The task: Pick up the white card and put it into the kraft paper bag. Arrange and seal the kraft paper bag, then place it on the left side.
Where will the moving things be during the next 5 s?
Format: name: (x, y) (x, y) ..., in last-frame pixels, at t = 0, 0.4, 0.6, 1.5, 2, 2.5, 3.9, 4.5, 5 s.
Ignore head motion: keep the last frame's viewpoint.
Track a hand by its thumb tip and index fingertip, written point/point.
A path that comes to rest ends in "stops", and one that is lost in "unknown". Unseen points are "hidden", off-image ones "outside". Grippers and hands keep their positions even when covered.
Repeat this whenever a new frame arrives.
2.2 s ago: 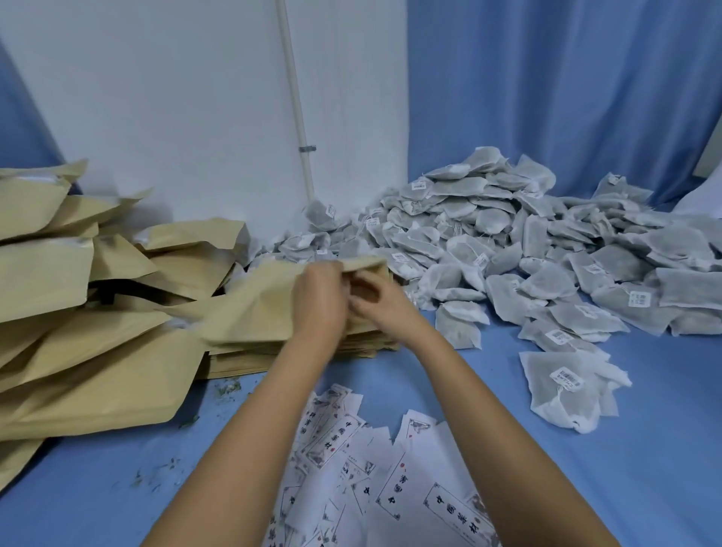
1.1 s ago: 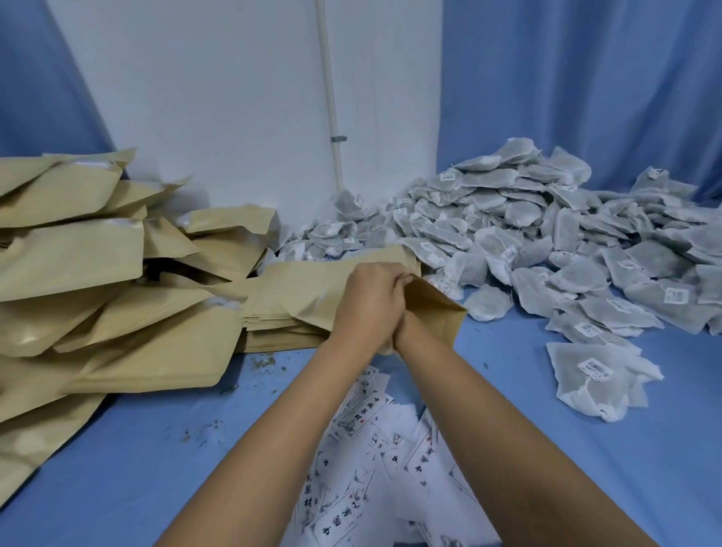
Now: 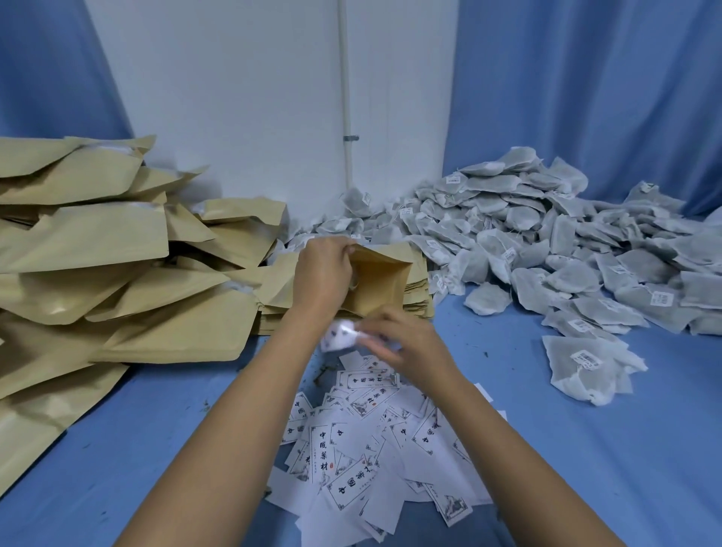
kraft paper bag: (344, 280) (358, 297) (353, 282) (375, 285) (360, 287) (351, 291) (356, 289) (362, 294) (365, 295)
left hand: (344, 247)/(358, 247) (376, 266)/(389, 262) (350, 257)/(360, 252) (351, 321)/(314, 312) (350, 352)/(346, 343) (346, 349)/(342, 338) (355, 342)/(356, 334) (335, 328)/(356, 332) (340, 325)/(360, 334)
right hand: (361, 332)/(358, 320) (351, 289)/(354, 282) (347, 301)/(346, 293) (410, 307)/(409, 296) (422, 318)/(421, 325) (409, 323)/(422, 333) (373, 336)/(373, 337) (352, 342)/(352, 351) (342, 345)/(345, 353)

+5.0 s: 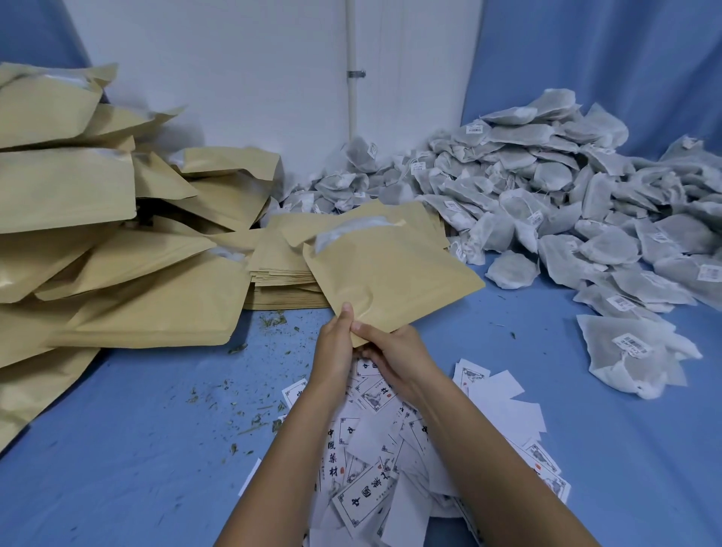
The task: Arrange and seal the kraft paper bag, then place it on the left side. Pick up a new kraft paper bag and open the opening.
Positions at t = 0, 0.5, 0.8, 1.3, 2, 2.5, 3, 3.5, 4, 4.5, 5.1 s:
kraft paper bag: (384, 271) (376, 274) (375, 274) (369, 275) (362, 269) (318, 221) (106, 199) outside outside outside hidden
kraft paper bag: hidden hidden hidden hidden hidden (363, 239) (363, 239) (363, 239) (363, 239) (348, 245) (334, 253)
left hand: (349, 303)/(372, 313) (353, 307)/(365, 312) (362, 326)/(360, 316) (346, 323)/(341, 308) (326, 326)/(321, 304) (254, 297)/(234, 257) outside (13, 258)/(51, 255) (264, 263)/(282, 257) (365, 281)/(368, 258) (351, 275)/(358, 274)
right hand: (351, 327)/(356, 337) (417, 302)/(424, 303) (420, 300)/(427, 300) (426, 297)/(426, 296) (446, 309)/(428, 293) (386, 290)/(381, 264) (161, 267)/(144, 246) (15, 281)/outside (300, 261)/(291, 251) (389, 282)/(391, 290) (443, 293)/(432, 292)

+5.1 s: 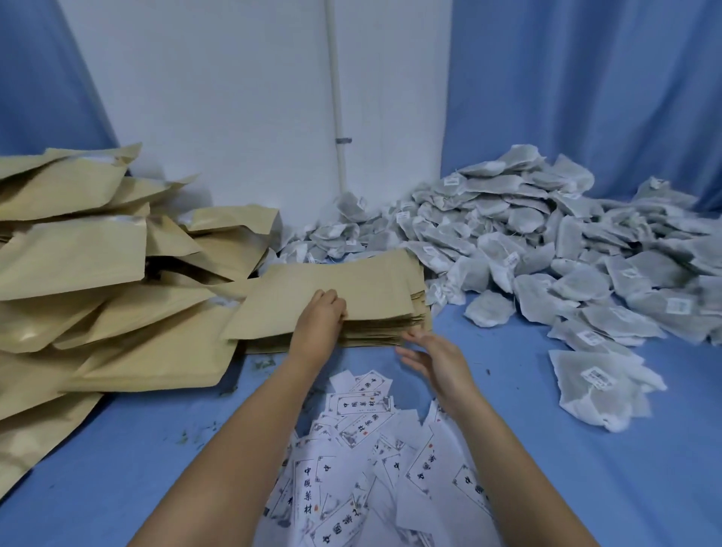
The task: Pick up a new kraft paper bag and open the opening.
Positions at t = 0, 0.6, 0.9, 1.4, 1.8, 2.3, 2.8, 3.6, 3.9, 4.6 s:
kraft paper bag: (322, 298) (360, 347) (342, 347) (344, 342) (341, 330) (348, 319) (346, 320) (390, 292) (380, 291) (405, 293)
small white package with label: (602, 387) (602, 387) (602, 387) (602, 387) (602, 387) (602, 387) (602, 387) (602, 387) (602, 387) (557, 364)
left hand: (332, 319)/(339, 317) (387, 419)/(386, 392) (438, 346)/(415, 332) (438, 348)/(424, 343) (423, 339)/(421, 331) (406, 349)/(418, 343) (410, 350)/(416, 345) (414, 335)/(423, 327) (376, 339)/(404, 285) (455, 309)/(463, 294)
right hand: (415, 333)/(405, 332) (445, 326)/(424, 328) (435, 329)/(407, 331) (439, 329)/(410, 329) (428, 348)/(422, 353) (427, 358)/(435, 365) (420, 347)/(432, 355) (408, 331)/(405, 347) (389, 326)/(393, 317) (567, 371)/(567, 358)

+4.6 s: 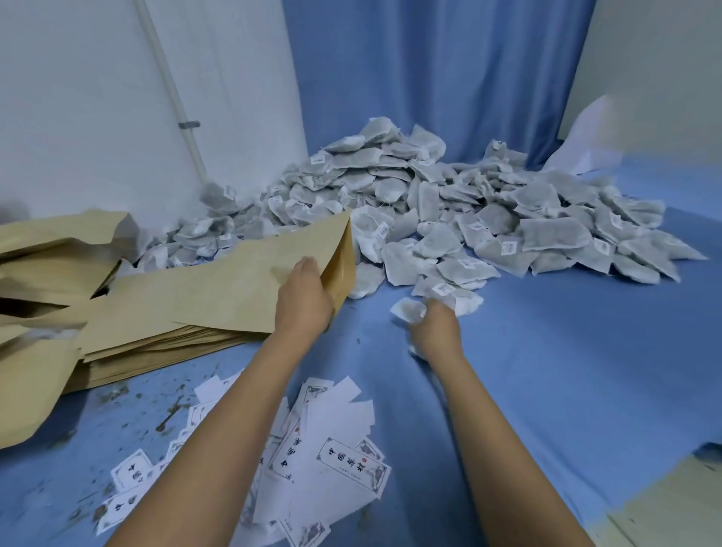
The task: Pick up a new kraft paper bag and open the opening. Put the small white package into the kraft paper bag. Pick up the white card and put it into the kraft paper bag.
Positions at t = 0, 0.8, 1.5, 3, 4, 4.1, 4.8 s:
kraft paper bag: (271, 282) (256, 300) (247, 307) (160, 303) (84, 334) (85, 334) (94, 333)
left hand: (306, 289)/(315, 273) (296, 291)/(311, 268) (300, 279)/(317, 252) (222, 267)/(234, 242) (83, 282)/(116, 280) (87, 286)/(117, 279) (97, 285)/(125, 278)
right hand: (422, 324)/(423, 312) (306, 272)/(302, 285) (318, 278)/(305, 279) (243, 271)/(234, 290) (222, 386)/(226, 397) (200, 388)/(200, 387) (144, 337)/(138, 339)

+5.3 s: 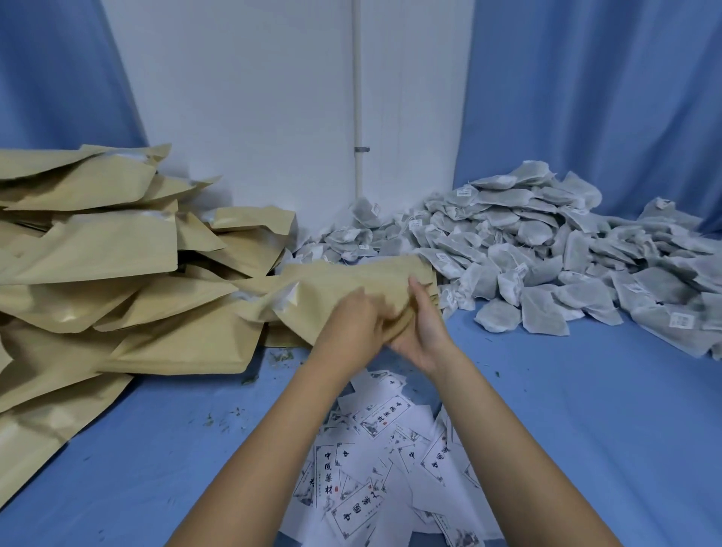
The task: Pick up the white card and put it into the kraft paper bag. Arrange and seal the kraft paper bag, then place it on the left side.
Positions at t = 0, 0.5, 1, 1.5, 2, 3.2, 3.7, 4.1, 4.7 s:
kraft paper bag: (338, 302) (370, 301) (355, 313) (356, 313) (357, 314) (364, 315) (358, 315) (364, 318) (356, 306)
left hand: (377, 315)/(391, 310) (357, 340)/(356, 340) (342, 365)/(337, 368) (344, 363)/(342, 362) (352, 364)/(349, 361) (349, 352)/(374, 366) (348, 350)/(369, 372) (343, 352)/(352, 368) (316, 350)/(329, 339)
right hand: (409, 274)/(375, 285) (415, 320)/(402, 312) (423, 342)/(423, 350) (414, 343)/(424, 354) (394, 352)/(398, 352) (359, 367)/(359, 381) (368, 357)/(366, 367) (409, 336)/(402, 338) (433, 338)/(426, 321)

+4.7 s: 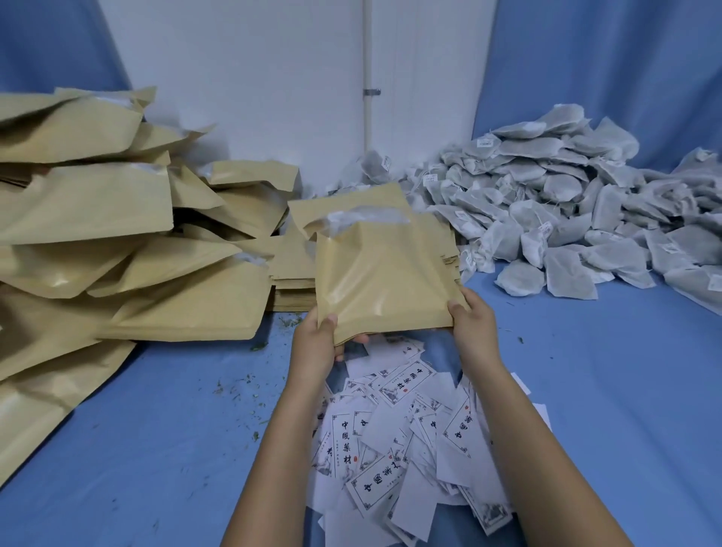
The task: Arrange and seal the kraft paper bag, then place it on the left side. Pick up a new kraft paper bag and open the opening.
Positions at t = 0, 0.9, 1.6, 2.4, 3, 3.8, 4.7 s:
kraft paper bag: (378, 268) outside outside hidden hidden hidden hidden
kraft paper bag: (427, 236) (427, 236) (360, 245) (387, 307) (384, 298) (418, 276) (455, 232)
left hand: (330, 316)/(344, 305) outside (301, 271)/(317, 267) (454, 322)/(449, 322) (469, 292)/(459, 289) (437, 312)/(442, 314) (423, 297)/(421, 291)
right hand: (455, 303)/(447, 285) (105, 186)/(120, 197) (381, 282)/(397, 270) (468, 293)/(455, 282) (467, 289)/(451, 279) (466, 314)/(484, 325) (479, 314)/(490, 311)

